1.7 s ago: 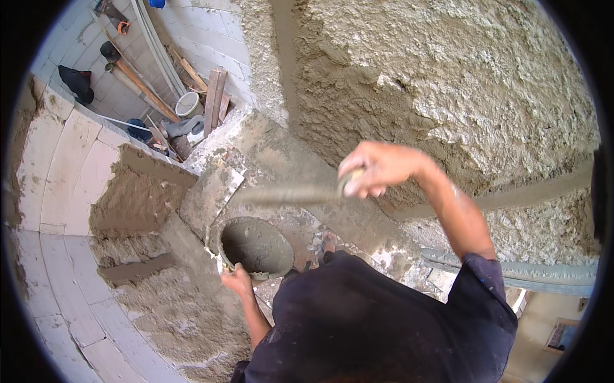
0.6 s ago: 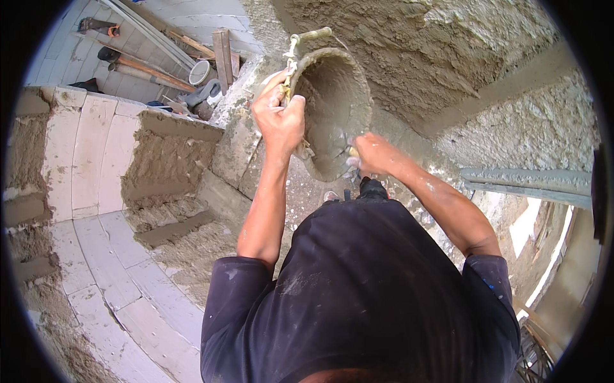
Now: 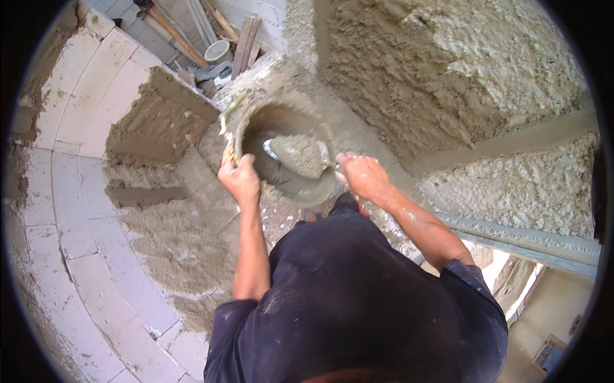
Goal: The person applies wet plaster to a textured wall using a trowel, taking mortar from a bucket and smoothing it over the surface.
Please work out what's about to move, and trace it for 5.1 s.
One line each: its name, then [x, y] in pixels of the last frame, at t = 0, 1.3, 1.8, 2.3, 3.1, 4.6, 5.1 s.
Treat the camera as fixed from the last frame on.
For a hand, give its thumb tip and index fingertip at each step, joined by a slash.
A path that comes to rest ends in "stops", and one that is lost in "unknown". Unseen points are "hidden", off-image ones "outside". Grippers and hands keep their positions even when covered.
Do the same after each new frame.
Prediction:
pointed steel trowel with wooden handle: [307, 159] [361, 125] [343, 159] [303, 200] [443, 96] [351, 154] [332, 184]
pale mortar bucket with wrapped handle: [286, 153] [356, 151] [328, 175] [311, 175] [299, 190] [326, 184] [337, 205]
left hand: [247, 156]/[238, 138] [311, 138]/[311, 109] [297, 157]/[298, 132] [269, 173]/[263, 139] [268, 199]/[261, 187] [285, 168]/[287, 135] [303, 188]/[312, 154]
right hand: [342, 175]/[346, 165] [385, 165]/[384, 153] [363, 196]/[364, 191] [320, 227]/[318, 212] [472, 127]/[466, 129] [360, 199]/[361, 188] [341, 220]/[352, 216]

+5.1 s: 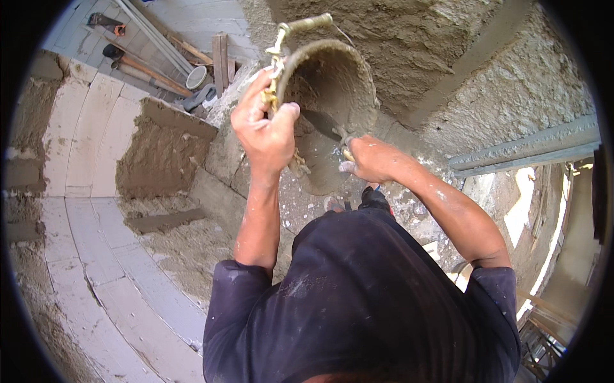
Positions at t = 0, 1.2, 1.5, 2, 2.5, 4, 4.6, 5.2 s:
pointed steel trowel with wooden handle: [329, 128] [371, 152] [462, 46] [413, 105] [373, 84] [351, 137] [354, 135] [477, 75]
pale mortar bucket with wrapped handle: [326, 113] [299, 167] [321, 172] [372, 117] [372, 101] [321, 90] [337, 111] [344, 174]
left hand: [291, 106]/[288, 75] [276, 180]/[265, 172] [301, 184]/[286, 177] [353, 108]/[343, 91] [340, 87]/[331, 62] [342, 113]/[343, 96] [301, 124]/[289, 104] [328, 175]/[316, 167]
right hand: [348, 159]/[359, 155] [415, 156]/[407, 142] [481, 68]/[475, 72] [448, 130]/[438, 116] [409, 124]/[398, 103] [352, 156]/[363, 153] [392, 157]/[388, 142] [510, 96]/[505, 98]

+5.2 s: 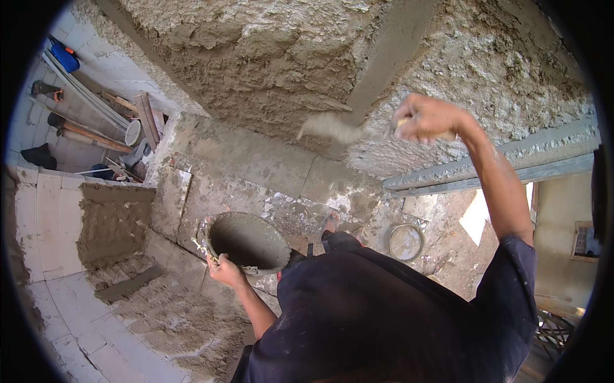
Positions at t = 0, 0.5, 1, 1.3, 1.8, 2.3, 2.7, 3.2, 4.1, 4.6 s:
pointed steel trowel with wooden handle: [350, 129] [371, 104] [371, 112] [382, 114] [454, 232] [316, 330] [374, 299] [374, 283] [379, 287] [365, 296]
pale mortar bucket with wrapped handle: [248, 243] [248, 216] [222, 195] [220, 186] [259, 179] [358, 229] [425, 249] [454, 250] stops
dark bucket of wet mortar: [405, 242] [405, 242] [405, 242] [405, 242] [405, 242] [405, 242] [405, 242] [405, 242] [385, 232] [282, 206]
left hand: [223, 256]/[213, 249] [219, 233]/[216, 228] [189, 205]/[188, 201] [191, 189]/[190, 190] [238, 183]/[234, 175] [357, 222]/[354, 217] [429, 243]/[425, 241] [384, 226]/[374, 223] [386, 235]/[378, 239] [296, 211]/[289, 213]
right hand: [402, 147]/[398, 146] [390, 133]/[394, 127] [381, 139]/[390, 137] [389, 144]/[398, 140] [428, 250]/[433, 253] [311, 334]/[306, 338] [372, 299]/[368, 300] [365, 290]/[362, 292] [370, 294]/[367, 298] [355, 301]/[353, 303]

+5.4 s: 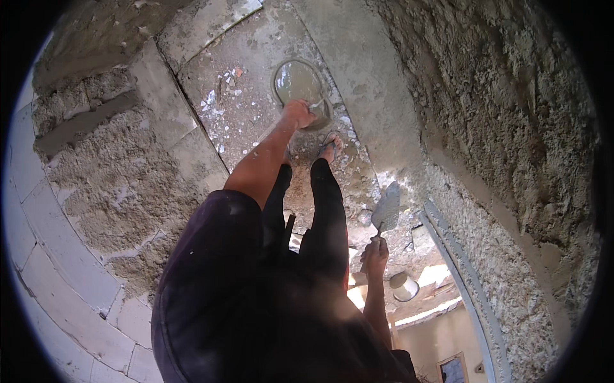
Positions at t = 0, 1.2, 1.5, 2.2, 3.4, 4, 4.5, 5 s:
pointed steel trowel with wooden handle: [385, 213] [326, 116] [308, 114] [319, 116] outside [547, 296] [565, 230] [568, 272]
dark bucket of wet mortar: [300, 94] [317, 101] stops
left hand: [315, 117]/[304, 111] [258, 200]/[250, 184] [260, 206]/[252, 193] [265, 207]/[255, 193] [225, 200]/[219, 199] [271, 179]/[267, 175] [313, 122]/[304, 105] [265, 196]/[260, 188]
right hand: [375, 240]/[370, 242] [314, 130]/[322, 132] [318, 123]/[314, 136] [318, 130]/[325, 130] outside/[423, 380] [517, 324]/[523, 310] [532, 250]/[530, 245] [541, 293]/[542, 286]

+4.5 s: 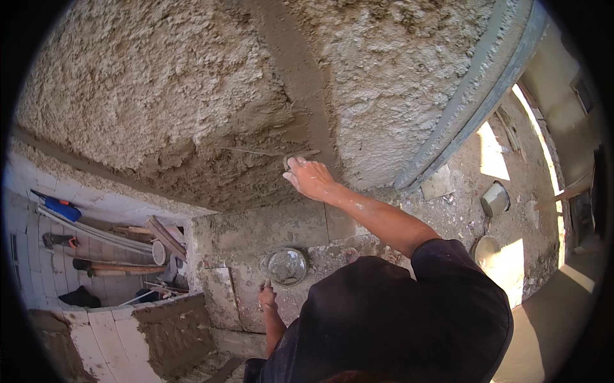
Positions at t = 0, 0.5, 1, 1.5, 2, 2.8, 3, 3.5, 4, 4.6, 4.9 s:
pointed steel trowel with wooden handle: [264, 153] [289, 114] [338, 83] [281, 81] [304, 149] [323, 143] [308, 246] [298, 263] [306, 273] [253, 281] [217, 278]
left hand: [268, 281]/[264, 280] [314, 320]/[313, 321] [292, 309]/[292, 310] [302, 310]/[303, 311] [287, 304]/[286, 305] [306, 320]/[307, 323] [287, 310]/[286, 313] [278, 285]/[286, 286] [280, 290]/[293, 284] [295, 338]/[303, 341] [274, 331]/[283, 334]
right hand: [288, 175]/[296, 167] [321, 129]/[328, 121] [368, 117]/[375, 116] [314, 104]/[323, 103] [324, 157]/[332, 155] [345, 170]/[354, 170] [323, 250]/[326, 243] [306, 261]/[305, 257] [315, 274]/[317, 268] [280, 276]/[278, 267] [245, 259]/[246, 249]

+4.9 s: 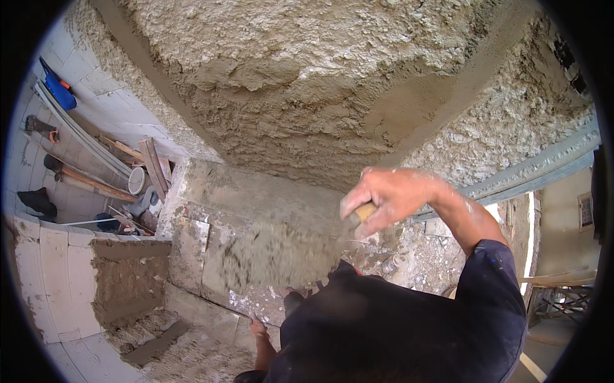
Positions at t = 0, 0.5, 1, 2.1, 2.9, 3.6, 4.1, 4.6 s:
pointed steel trowel with wooden handle: [293, 249] [375, 108] [425, 77] [430, 123] [405, 127] [469, 88] [378, 222] [363, 125]
left hand: [250, 311]/[254, 316] [269, 315]/[272, 319] [254, 287]/[254, 290] [175, 228]/[175, 234] [110, 101]/[106, 99] [113, 54]/[104, 52] [115, 51]/[107, 50] [116, 53]/[110, 51]
right hand: [358, 236]/[353, 224] [403, 150]/[407, 141] [444, 120]/[445, 116] [412, 130]/[400, 137] [401, 133]/[384, 131] [452, 90]/[450, 92] [363, 173]/[366, 186] [330, 139]/[338, 148]

